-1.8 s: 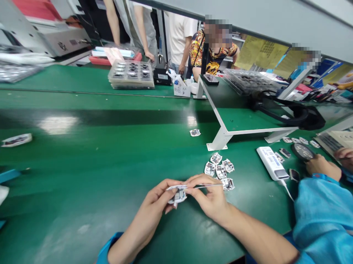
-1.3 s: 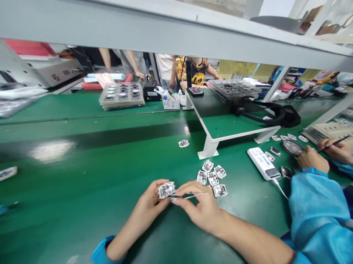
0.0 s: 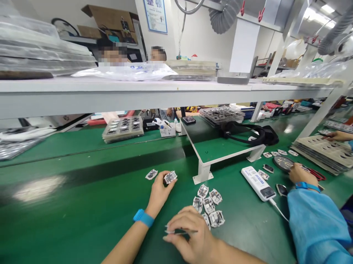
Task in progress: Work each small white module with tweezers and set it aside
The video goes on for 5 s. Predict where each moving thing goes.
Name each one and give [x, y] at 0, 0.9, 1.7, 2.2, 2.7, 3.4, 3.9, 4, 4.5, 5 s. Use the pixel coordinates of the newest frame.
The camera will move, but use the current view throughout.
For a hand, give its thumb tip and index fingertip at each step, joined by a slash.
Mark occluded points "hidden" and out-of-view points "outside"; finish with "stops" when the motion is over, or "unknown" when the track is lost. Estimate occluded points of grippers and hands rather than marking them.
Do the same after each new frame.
metal tweezers: [182, 232] [182, 218] [181, 217] [184, 214] [184, 213] [185, 214] [182, 222] [181, 221] [180, 219] [182, 217]
small white module: [170, 177] hidden [154, 240] [154, 237] [152, 238] [153, 238] [154, 238] [155, 238] stops
right hand: [166, 238]/[167, 234] [167, 228]/[169, 228] [168, 225]/[170, 225] [169, 222]/[172, 222] [169, 223]/[173, 222] [169, 223]/[171, 224] [167, 228]/[168, 229] [167, 227]/[169, 227] [164, 230]/[168, 230] [167, 226]/[170, 226]

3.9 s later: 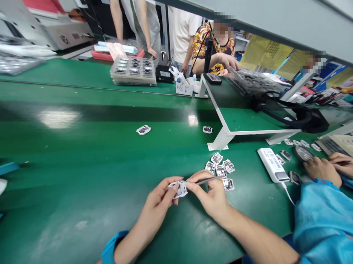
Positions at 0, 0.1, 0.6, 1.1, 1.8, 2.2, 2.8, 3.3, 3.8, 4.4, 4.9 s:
metal tweezers: [203, 181] [203, 180] [201, 178] [202, 177] [202, 177] [201, 179] [205, 176] [202, 179] [206, 194] [202, 183] [200, 182]
small white module: [178, 189] [179, 189] [180, 193] [182, 192] [182, 192] [181, 193] [178, 191] [179, 194] stops
left hand: [182, 184]/[183, 181] [179, 183]/[183, 180] [180, 184]/[185, 183] [181, 190]/[186, 185] [181, 194]/[186, 186] [182, 195]/[187, 186] [177, 185]/[183, 183] [180, 184]/[183, 187] [179, 183]/[181, 189] stops
right hand: [188, 182]/[188, 183] [189, 182]/[190, 182] [185, 183]/[188, 184] [187, 180]/[189, 181] [188, 181]/[190, 181] [187, 183]/[189, 183] [188, 181]/[190, 179] [187, 183]/[189, 181] [184, 196]/[184, 194] [187, 186]/[187, 186] [186, 186]/[188, 185]

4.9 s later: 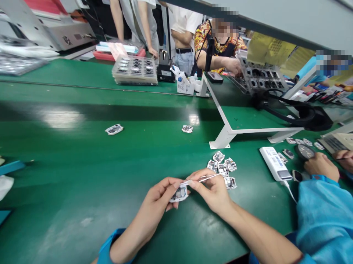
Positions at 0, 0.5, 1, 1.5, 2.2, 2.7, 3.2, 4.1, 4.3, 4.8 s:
metal tweezers: [203, 180] [203, 179] [205, 178] [204, 185] [208, 176] [206, 188] [208, 185] [206, 192] [206, 195] [204, 192]
small white module: [180, 193] [177, 194] [182, 192] [184, 195] [197, 186] hidden hidden [148, 128] stops
small white module: [188, 129] [188, 129] [188, 129] [188, 129] [188, 129] [188, 129] [193, 127] [183, 192] stops
left hand: [185, 182]/[184, 187] [185, 182]/[184, 188] [184, 184]/[186, 184] [185, 184]/[186, 184] [190, 190]/[184, 179] unknown
right hand: [189, 183]/[190, 182] [190, 183]/[192, 182] [191, 182]/[192, 181] [189, 187]/[188, 188] [193, 178]/[192, 179] [189, 190]/[191, 187] [191, 185]/[192, 184] [187, 195]/[186, 196] [186, 197]/[184, 199] [186, 193]/[186, 194]

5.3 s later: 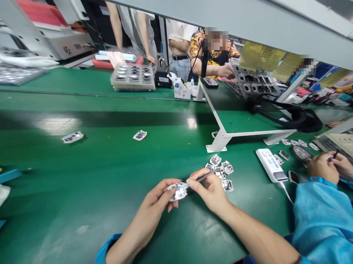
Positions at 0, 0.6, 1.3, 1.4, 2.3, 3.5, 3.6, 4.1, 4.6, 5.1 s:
metal tweezers: [201, 178] [204, 177] [203, 176] [203, 176] [204, 176] [203, 182] [202, 182] [204, 185] [203, 190] [202, 182]
right hand: [188, 181]/[190, 181] [189, 181]/[191, 180] [189, 180]/[192, 179] [189, 180]/[192, 179] [189, 180]/[191, 180] [188, 184]/[189, 184] [186, 185]/[187, 185] [185, 191]/[186, 192] [184, 192]/[185, 194] [185, 186]/[187, 185]

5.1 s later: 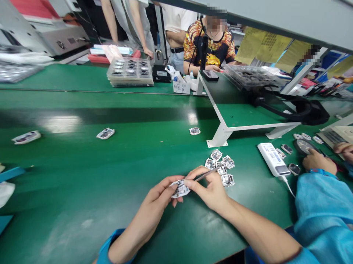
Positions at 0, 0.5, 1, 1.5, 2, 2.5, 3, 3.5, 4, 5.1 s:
small white module: [180, 188] [182, 187] [182, 188] [181, 188] [182, 188] [182, 189] [182, 190] [177, 189] [177, 192] [176, 194]
left hand: [182, 183]/[186, 181] [183, 186]/[186, 180] [183, 187]/[186, 181] [182, 187]/[187, 182] [180, 184]/[185, 182] [184, 192]/[187, 182] [183, 189]/[187, 182] [177, 179]/[182, 181] [178, 180]/[182, 184] [178, 182]/[182, 188]
right hand: [185, 181]/[187, 180] [187, 176]/[189, 177] [187, 174]/[191, 176] [187, 175]/[190, 177] [188, 176]/[189, 177] [188, 176]/[190, 178] [187, 177]/[190, 178] [189, 178]/[190, 177] [185, 184]/[185, 183] [186, 185]/[185, 186]

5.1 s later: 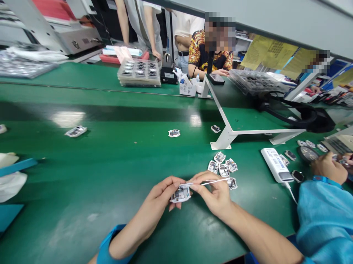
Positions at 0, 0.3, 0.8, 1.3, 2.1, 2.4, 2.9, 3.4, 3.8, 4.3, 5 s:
metal tweezers: [208, 182] [207, 182] [206, 179] [208, 178] [208, 178] [210, 184] [207, 189] [210, 181] [215, 172] [210, 176] [208, 175]
small white module: [181, 193] [182, 193] [180, 193] [180, 192] [180, 188] [179, 165] [175, 134] stops
small white module: [174, 133] [174, 133] [174, 133] [174, 133] [174, 133] [174, 133] [174, 133] [174, 135] [201, 180] [185, 183] [182, 185]
left hand: [184, 181]/[186, 187] [186, 181]/[186, 189] [188, 181]/[186, 189] [186, 184]/[186, 186] [191, 197]/[189, 181] [186, 168]/[186, 161] [185, 133]/[177, 121] [170, 138]/[162, 134] [190, 180]/[185, 168] [192, 190]/[187, 173] [184, 182]/[189, 176]
right hand: [192, 185]/[191, 186] [189, 186]/[189, 187] [191, 182]/[193, 182] [192, 181]/[193, 181] [192, 180]/[192, 180] [193, 185]/[196, 185] [191, 189]/[192, 189] [195, 184]/[195, 176] [201, 171]/[202, 171] [194, 177]/[194, 176] [194, 178]/[193, 178]

